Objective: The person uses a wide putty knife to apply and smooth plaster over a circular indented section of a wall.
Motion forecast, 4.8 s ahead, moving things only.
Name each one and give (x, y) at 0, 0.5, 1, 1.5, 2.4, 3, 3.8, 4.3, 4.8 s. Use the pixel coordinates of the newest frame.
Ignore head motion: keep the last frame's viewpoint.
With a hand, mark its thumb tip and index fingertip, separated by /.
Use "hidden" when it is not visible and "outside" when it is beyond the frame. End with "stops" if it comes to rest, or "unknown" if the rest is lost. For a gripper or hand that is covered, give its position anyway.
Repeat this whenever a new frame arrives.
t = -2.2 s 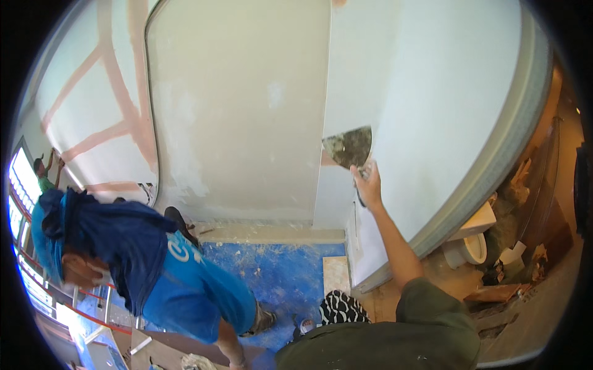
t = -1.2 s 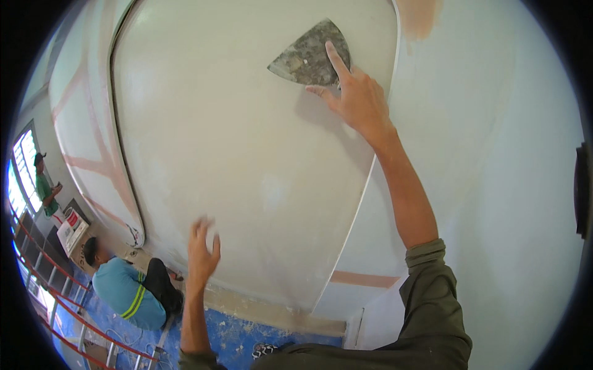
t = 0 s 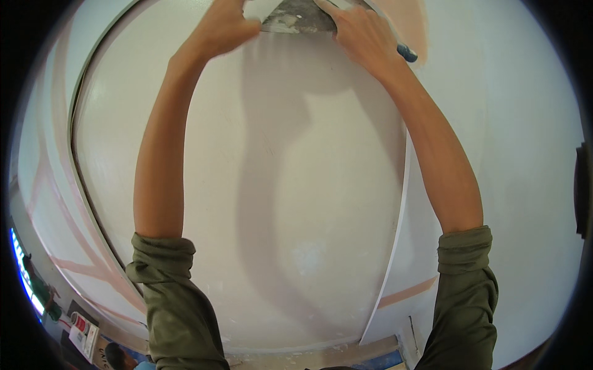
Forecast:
wide putty knife with dark blue handle: (306, 17) (314, 18) (326, 14) (328, 26) (302, 14) (291, 8) (277, 34) (310, 41) (304, 38)
left hand: (242, 20)/outside (275, 22)/outside (287, 21)/(286, 11) (289, 32)/(286, 21) (270, 17)/outside (267, 10)/outside (229, 37)/(241, 1) (278, 65)/(287, 24) (276, 42)/(286, 16)
right hand: (339, 23)/outside (333, 5)/outside (344, 3)/outside (342, 9)/outside outside (314, 0)/outside (318, 39)/(289, 11) (330, 45)/(321, 20) (326, 37)/(322, 21)

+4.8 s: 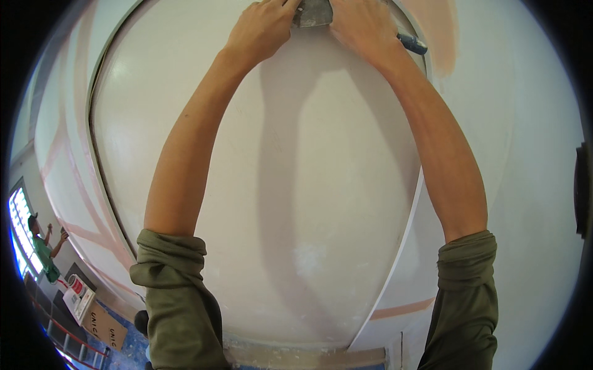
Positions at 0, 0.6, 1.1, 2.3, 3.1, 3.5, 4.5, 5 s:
wide putty knife with dark blue handle: (317, 12) outside outside outside (328, 29) (301, 26) (312, 20) (323, 39)
left hand: (283, 15)/outside outside outside outside outside outside (227, 26)/(222, 25) outside
right hand: (342, 12)/outside outside outside outside (359, 47)/(344, 8) (336, 42)/(323, 4) (336, 36)/(332, 8) (347, 50)/(337, 24)

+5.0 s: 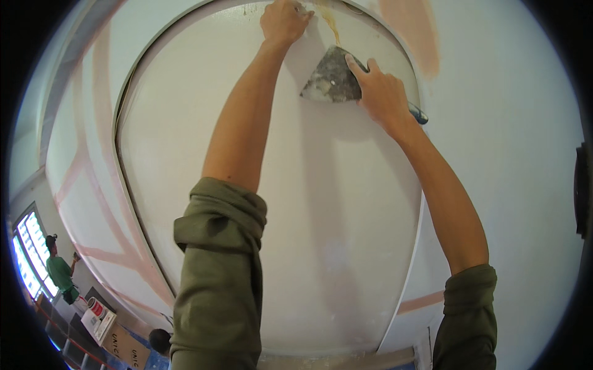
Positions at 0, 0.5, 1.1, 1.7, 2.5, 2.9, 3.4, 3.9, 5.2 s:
wide putty knife with dark blue handle: (335, 79) (330, 88) (328, 88) (328, 86) (317, 97) (333, 98) (336, 125) hidden (331, 108)
left hand: (307, 11)/(295, 13) (281, 9)/(276, 11) outside (233, 15)/(228, 10) (261, 153)/(277, 90) (292, 112)/(306, 75) (295, 117)/(314, 80) (277, 96)/(293, 64) (288, 109)/(304, 60)
right hand: (365, 90)/(350, 58) (361, 96)/(339, 61) (358, 97)/(338, 60) (360, 95)/(339, 61) (361, 100)/(330, 62) (359, 101)/(360, 89) (367, 121)/(366, 96) (351, 102)/(350, 77) (371, 102)/(371, 76)

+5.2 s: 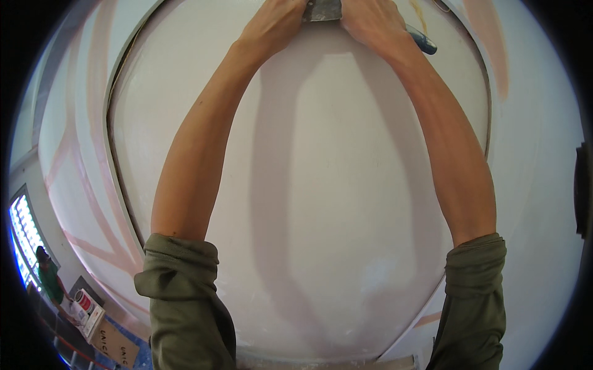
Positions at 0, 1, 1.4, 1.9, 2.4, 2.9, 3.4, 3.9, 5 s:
wide putty knife with dark blue handle: (325, 9) (329, 27) (326, 24) (324, 23) (320, 24) (321, 26) (321, 28) (319, 28) (357, 21)
left hand: (297, 8)/outside outside outside outside outside outside outside outside (331, 17)/(337, 3)
right hand: (351, 2)/outside (364, 36)/(348, 6) (364, 36)/(346, 4) (359, 33)/(344, 4) (355, 32)/(341, 7) (355, 36)/(340, 6) (354, 36)/(339, 8) (350, 39)/(337, 10) (365, 29)/outside

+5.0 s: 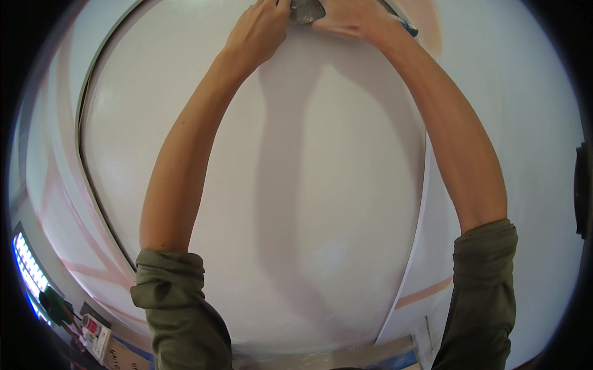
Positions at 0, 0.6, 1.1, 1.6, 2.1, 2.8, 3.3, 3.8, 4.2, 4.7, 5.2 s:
wide putty knife with dark blue handle: (308, 10) (292, 7) outside outside outside (287, 3) (291, 1) outside outside outside outside
left hand: (274, 12)/outside (261, 3)/outside (244, 2)/outside outside outside (255, 13)/outside (257, 9)/outside outside outside outside outside
right hand: (318, 19)/outside (317, 1)/outside (298, 1)/outside outside outside (304, 10)/outside (306, 3)/outside outside outside outside outside

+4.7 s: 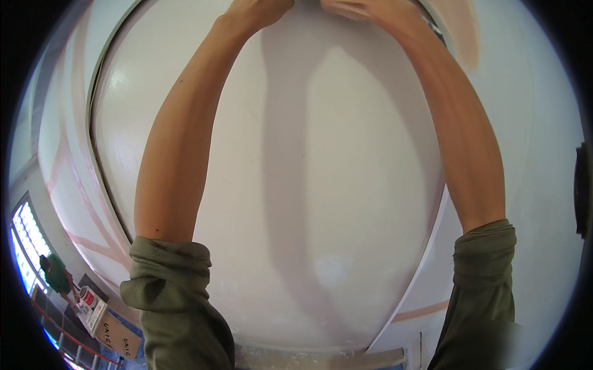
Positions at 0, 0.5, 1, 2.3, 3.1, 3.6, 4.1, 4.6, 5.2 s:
right hand: outside outside outside outside outside outside outside outside (424, 35)/outside

